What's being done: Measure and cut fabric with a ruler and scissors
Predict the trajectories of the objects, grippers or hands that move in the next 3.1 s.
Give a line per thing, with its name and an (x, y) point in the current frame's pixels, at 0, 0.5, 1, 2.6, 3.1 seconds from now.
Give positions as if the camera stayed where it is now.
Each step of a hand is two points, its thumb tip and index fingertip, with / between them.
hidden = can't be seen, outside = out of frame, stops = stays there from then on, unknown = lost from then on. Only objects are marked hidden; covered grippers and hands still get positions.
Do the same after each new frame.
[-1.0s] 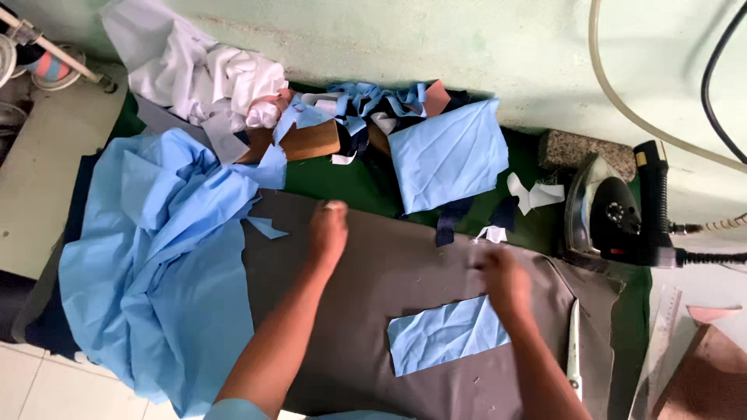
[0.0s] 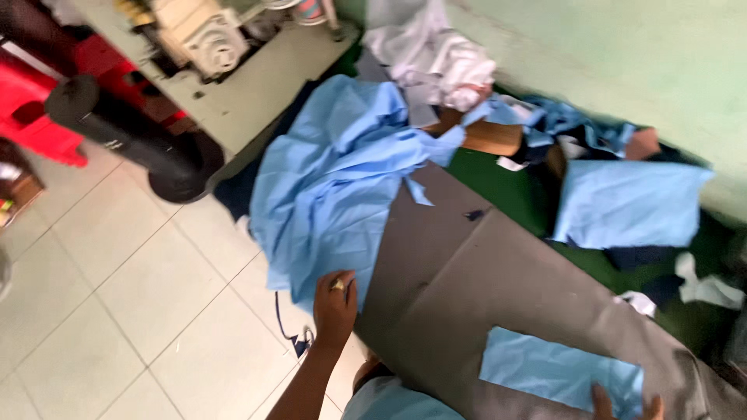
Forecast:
small light blue fabric rectangle: (560, 371) (598, 302) (600, 340) hidden hidden
large light blue fabric sheet: (333, 187) (330, 189) (413, 251) (557, 229) (516, 246)
left hand: (355, 282)/(355, 273) (353, 268)/(353, 269) (548, 372)/(557, 369) (365, 187)/(359, 196) (346, 240)/(333, 232)
right hand: (596, 383)/(658, 387) (642, 305)/(644, 309) (577, 377)/(555, 352) unknown

